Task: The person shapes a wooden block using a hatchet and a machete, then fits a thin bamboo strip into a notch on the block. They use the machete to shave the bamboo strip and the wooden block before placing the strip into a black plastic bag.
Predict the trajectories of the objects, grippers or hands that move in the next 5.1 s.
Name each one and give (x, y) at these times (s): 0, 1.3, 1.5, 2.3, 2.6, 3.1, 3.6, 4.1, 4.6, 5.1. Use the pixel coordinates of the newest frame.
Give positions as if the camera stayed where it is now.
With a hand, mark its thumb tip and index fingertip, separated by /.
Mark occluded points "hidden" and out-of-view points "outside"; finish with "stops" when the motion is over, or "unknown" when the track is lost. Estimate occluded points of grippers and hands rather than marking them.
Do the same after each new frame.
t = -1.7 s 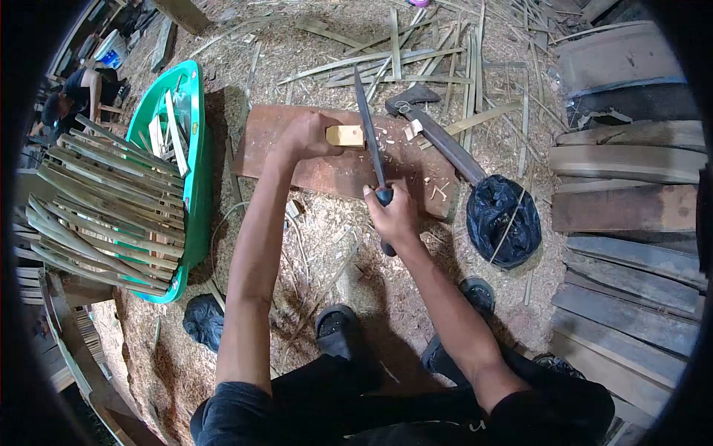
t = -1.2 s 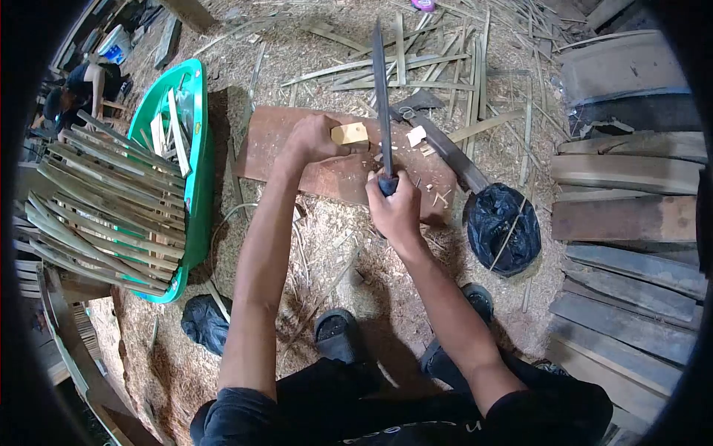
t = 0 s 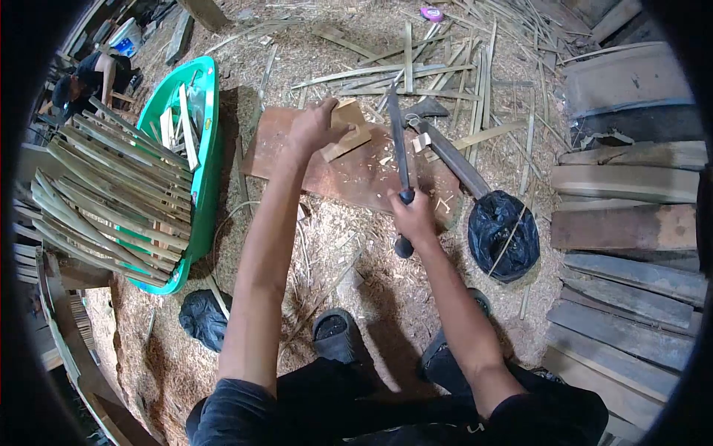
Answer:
light wooden block: (346, 129) (360, 127) (362, 127) (389, 155) (384, 171) (371, 145) stops
machete with a dark handle: (402, 165) (414, 151) (414, 150) (435, 149) (427, 154) (407, 157) (431, 142) (400, 177) (417, 158) (409, 174)
left hand: (351, 126)/(334, 99) (347, 150)/(334, 127) (351, 148)/(334, 130) (391, 150)/(370, 118) (372, 173)/(371, 141) (356, 155)/(355, 136) stops
right hand: (390, 191)/(399, 204) (394, 183)/(398, 195) (393, 184)/(399, 194) (415, 177)/(420, 186) (409, 185)/(416, 191) (393, 185)/(405, 197) (407, 177)/(413, 183) (391, 200)/(399, 205) (404, 192)/(407, 198) (391, 202)/(396, 210)

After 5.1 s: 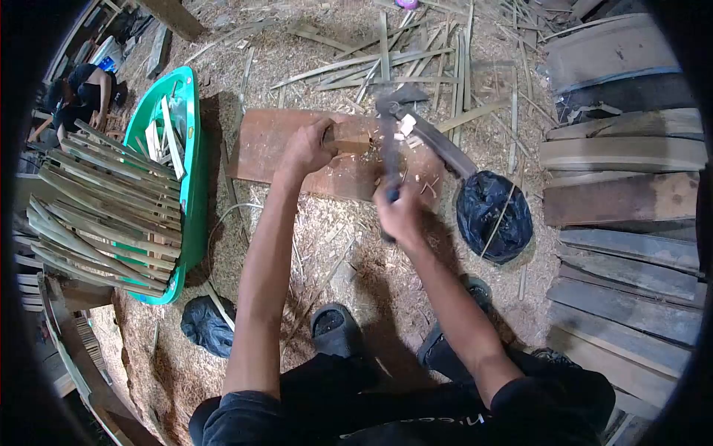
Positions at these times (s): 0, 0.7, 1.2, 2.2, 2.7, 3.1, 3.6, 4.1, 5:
light wooden block: (350, 137) (343, 135) (343, 135) (338, 136) (334, 135) (336, 151) (349, 160) (333, 166) (333, 166)
machete with a dark handle: (391, 162) (414, 127) (380, 162) (388, 142) (376, 178) (396, 151) (390, 147) stops
curved bamboo slat frame: (107, 213) (107, 213) (107, 213) (107, 213) (107, 213) (107, 213) (107, 213) (109, 222) (112, 152)
left hand: (337, 147)/(332, 127) (332, 147)/(328, 127) (330, 148)/(328, 123) (326, 149)/(322, 124) (325, 147)/(319, 126) (331, 149)/(317, 135) (328, 168)/(323, 161) (115, 284)/(113, 298) (109, 200)/(104, 201)
right hand: (375, 192)/(382, 199) (386, 168)/(388, 179) (373, 195)/(379, 198) (374, 182)/(375, 191) (375, 205)/(381, 212) (400, 167)/(417, 160) (367, 153)/(372, 140) (131, 245)/(135, 192) (134, 165)/(133, 152)

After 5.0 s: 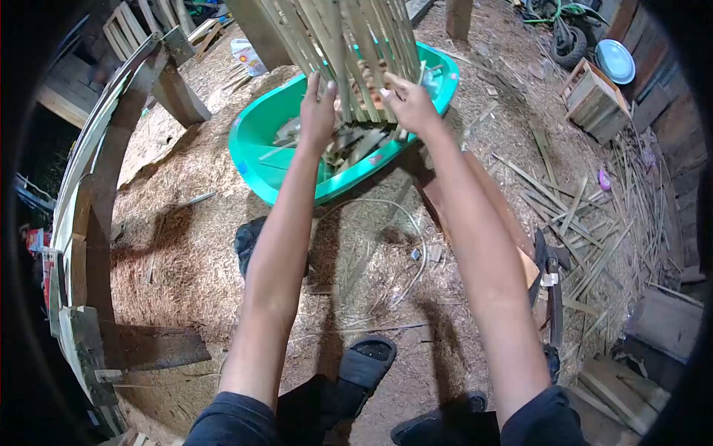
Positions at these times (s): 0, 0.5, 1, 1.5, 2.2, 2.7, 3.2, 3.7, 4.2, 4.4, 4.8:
light wooden block: (530, 273) (530, 273) (540, 282) (547, 269) (546, 268) (545, 269) (542, 264) (544, 266) (541, 261) stops
machete with a dark handle: (538, 279) (538, 279) (534, 290) (552, 284) (559, 274) (524, 282) (535, 288) (522, 285) (511, 290) (547, 282) (519, 283)
left hand: (333, 82)/(318, 73) (485, 240)/(486, 221) (525, 297)/(518, 238) (519, 265)/(527, 224) (517, 255)/(521, 239) (514, 261)/(521, 241) (512, 254)/(518, 237) (515, 254)/(520, 237) (510, 255)/(515, 237) stops
right hand: (382, 89)/(385, 77) (516, 236)/(518, 230) (523, 309)/(537, 306) (538, 300)/(538, 306) (540, 290)/(540, 296) (512, 299)/(514, 305) (518, 301)/(517, 306) (510, 300)/(509, 306) (500, 307)/(502, 312) (526, 299)/(524, 305) (507, 299)/(510, 307)

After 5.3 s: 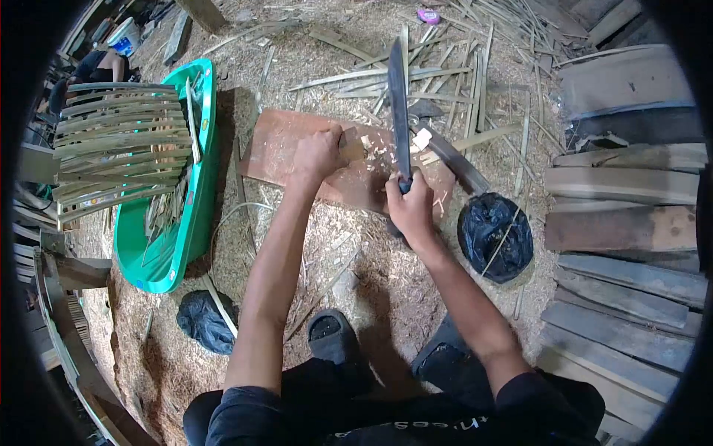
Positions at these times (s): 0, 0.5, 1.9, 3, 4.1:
light wooden block: (351, 143) (341, 150) (349, 160) stops
machete with a dark handle: (402, 138) (384, 184) (376, 189) (381, 181) (423, 142)
left hand: (344, 157)/(336, 138) (344, 155)/(334, 127) (352, 187)/(338, 139) (354, 184)/(336, 137) (369, 203)/(341, 133)
right hand: (390, 176)/(400, 181) (384, 205)/(394, 204) (373, 209)/(384, 207) (377, 207)/(387, 202) (411, 170)/(427, 178)

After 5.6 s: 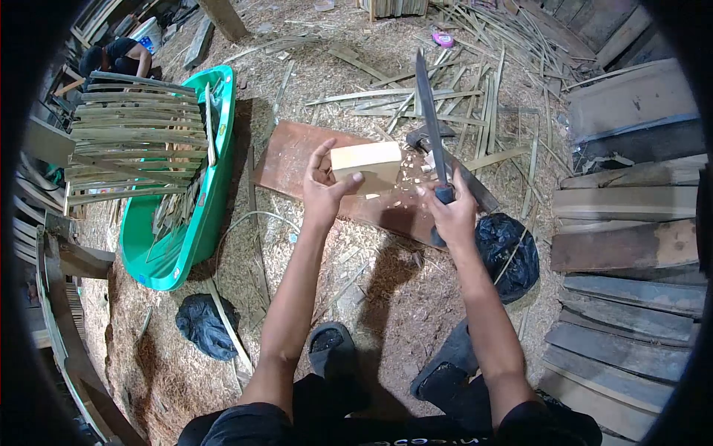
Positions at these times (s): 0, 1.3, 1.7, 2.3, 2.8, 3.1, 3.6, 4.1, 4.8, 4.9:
light wooden block: (367, 166) (366, 182) (367, 182) (370, 152) (376, 162) (376, 165) (374, 159) (371, 155) stops
machete with a dark handle: (437, 147) (405, 202) (414, 197) (415, 180) (404, 190) (409, 191) (407, 198) (423, 155) (408, 187) (419, 156)
left hand: (359, 175)/(335, 143) (311, 168)/(333, 176) (379, 211)/(366, 168) (370, 154)/(360, 128) (373, 176)/(368, 147) (376, 178)/(373, 148) (374, 168)/(368, 140) (370, 165)/(365, 134) stops
right hand: (421, 188)/(441, 167) (395, 222)/(419, 200) (403, 219)/(424, 199) (401, 209)/(420, 198) (387, 219)/(399, 230) (389, 212)/(399, 221) (393, 221)/(400, 229) (398, 191)/(406, 207) (393, 216)/(401, 221) (394, 196)/(401, 207)

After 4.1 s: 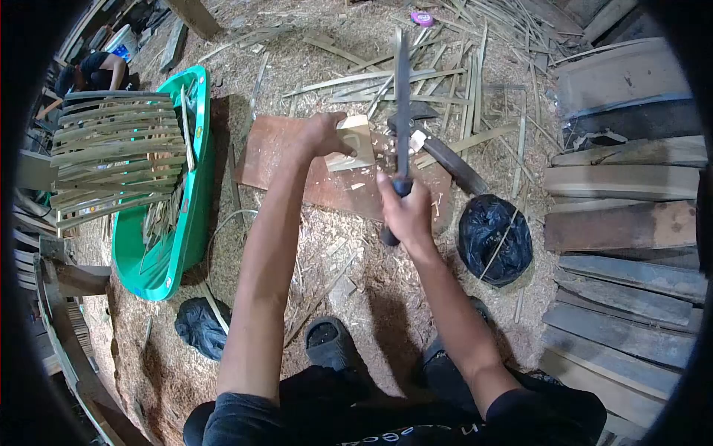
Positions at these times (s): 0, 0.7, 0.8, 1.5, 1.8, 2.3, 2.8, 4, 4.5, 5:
light wooden block: (351, 144) (349, 142) (350, 143) (347, 140) (345, 140) (343, 140) (342, 141) (339, 135) (344, 156) (348, 158)
machete with a dark handle: (402, 142) (390, 174) (398, 142) (400, 142) (386, 160) (398, 153) (382, 185) (391, 153) (385, 164) (376, 181)
left hand: (350, 154)/(343, 122) (349, 150)/(340, 122) (349, 153)/(340, 124) (347, 151)/(332, 115) (346, 153)/(332, 115) (343, 150)/(331, 115) (344, 150)/(329, 112) (339, 145)/(328, 116) (347, 187)/(327, 135) (355, 187)/(318, 140)
right hand: (379, 181)/(388, 197) (376, 206)/(386, 209) (374, 186)/(383, 197) (377, 185)/(388, 199) (371, 197)/(385, 207) (376, 194)/(384, 201) (376, 205)/(381, 210) (371, 189)/(379, 199) (371, 196)/(379, 207) (363, 207)/(372, 220)

